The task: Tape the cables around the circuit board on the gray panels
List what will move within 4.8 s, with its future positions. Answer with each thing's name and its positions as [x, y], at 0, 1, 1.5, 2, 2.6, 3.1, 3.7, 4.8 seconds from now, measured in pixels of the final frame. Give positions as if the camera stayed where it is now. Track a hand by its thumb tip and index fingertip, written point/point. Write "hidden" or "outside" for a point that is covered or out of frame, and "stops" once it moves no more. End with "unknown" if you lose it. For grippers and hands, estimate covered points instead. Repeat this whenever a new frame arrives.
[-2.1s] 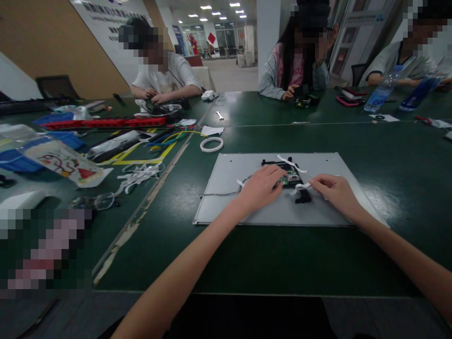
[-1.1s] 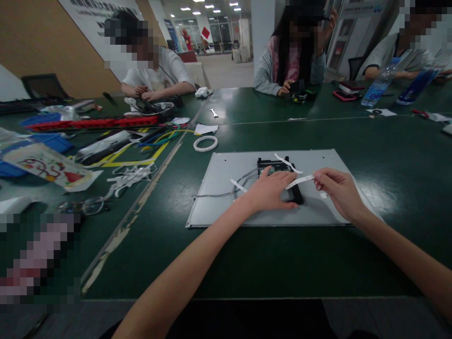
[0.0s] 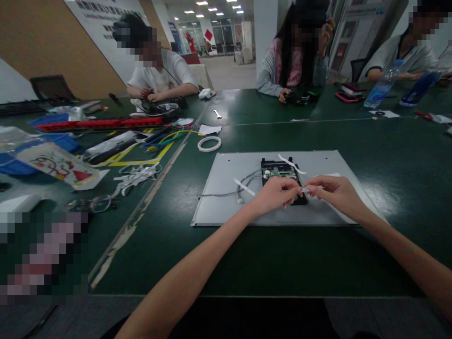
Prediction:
white tape strip: [304, 189] [301, 187] [301, 189] [299, 191] [294, 191] stops
white tape strip: [292, 164] [292, 164] [292, 164] [292, 164] [292, 164] [319, 162] [288, 171] [284, 170]
left hand: [302, 190]/[300, 199] [292, 186]/[292, 185] [292, 190]/[294, 186] [291, 192]/[290, 186] [285, 192]/[281, 193] [282, 194]/[279, 195] [276, 161]/[283, 172] [285, 167]/[288, 171]
right hand: [310, 188]/[304, 188] [306, 188]/[306, 182] [308, 189]/[309, 187] [306, 192]/[306, 189] [314, 184]/[310, 171] [312, 161]/[308, 160] [307, 183]/[298, 179] [294, 182]/[293, 188]

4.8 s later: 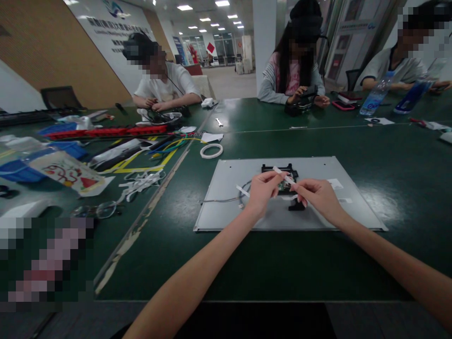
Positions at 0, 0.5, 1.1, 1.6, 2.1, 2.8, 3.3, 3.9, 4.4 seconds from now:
white tape strip: [285, 176] [285, 176] [286, 171] [296, 165] [292, 168] [294, 171] [294, 173] stops
left hand: [285, 173]/[289, 177] [283, 171]/[286, 174] [230, 153]/[233, 153] [267, 169]/[270, 164] [278, 171]/[288, 161] [281, 171]/[287, 164] [283, 172]/[286, 171] stops
right hand: [294, 188]/[293, 193] [294, 188]/[289, 190] [297, 187]/[290, 187] [304, 175]/[298, 173] [299, 175]/[293, 167] [299, 175]/[295, 166] [300, 177]/[297, 171] [300, 180]/[303, 172] [305, 183]/[300, 173]

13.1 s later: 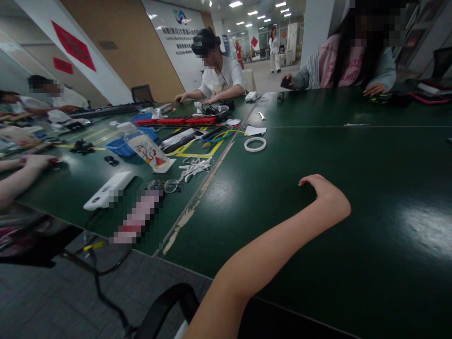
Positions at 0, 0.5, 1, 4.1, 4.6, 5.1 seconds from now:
gray metal panel: hidden hidden outside hidden [446, 209] [380, 192]
circuit board in black frame with cables: hidden hidden [391, 174] [332, 185] [336, 185] [322, 170]
white tape strip: hidden hidden hidden [357, 204] [360, 202] [351, 181]
white tape strip: hidden hidden hidden [355, 176] [354, 173] [343, 150]
left hand: [329, 217]/[323, 188] [332, 214]/[319, 185] [333, 186]/[328, 184] [327, 200]/[319, 186] [327, 195]/[316, 182] [314, 180]/[299, 173]

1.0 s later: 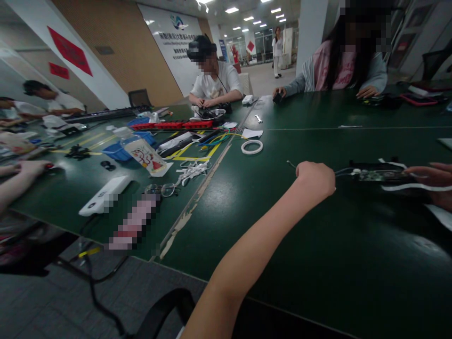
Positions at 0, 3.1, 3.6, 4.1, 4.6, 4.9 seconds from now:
gray metal panel: [444, 215] hidden [437, 207] [371, 192] [337, 183] [320, 178]
circuit board in black frame with cables: [381, 174] [327, 186] [330, 186] [316, 172] [311, 167] [314, 167]
white tape strip: hidden [350, 205] [353, 203] [343, 183] [330, 177] [332, 179]
white tape strip: hidden [344, 178] [343, 175] [331, 153] [320, 131] [329, 121]
left hand: [328, 188]/[323, 185] [321, 201]/[314, 188] [321, 197]/[311, 184] [308, 182]/[294, 175] [303, 179]/[293, 173] [306, 179]/[298, 174]

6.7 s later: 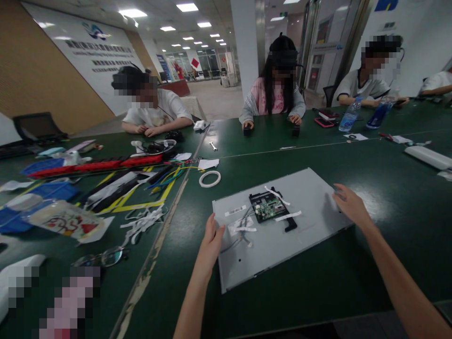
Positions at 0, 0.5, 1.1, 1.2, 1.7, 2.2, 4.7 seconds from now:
gray metal panel: [277, 222] [281, 216] [283, 214] [283, 214] [285, 220] [288, 223] [290, 220]
circuit board in black frame with cables: [269, 206] [270, 202] [273, 203] [273, 204] [284, 208] [290, 213] [284, 209]
white tape strip: [288, 216] [288, 216] [288, 216] [288, 216] [301, 220] [306, 227] [305, 225]
white tape strip: [277, 195] [277, 195] [277, 195] [277, 195] [294, 194] [302, 197] [295, 197]
left hand: [222, 226]/[215, 212] [257, 205]/[248, 192] [267, 217]/[268, 202] [268, 218]/[269, 202] [277, 222]/[279, 206] [285, 227]/[286, 211] unknown

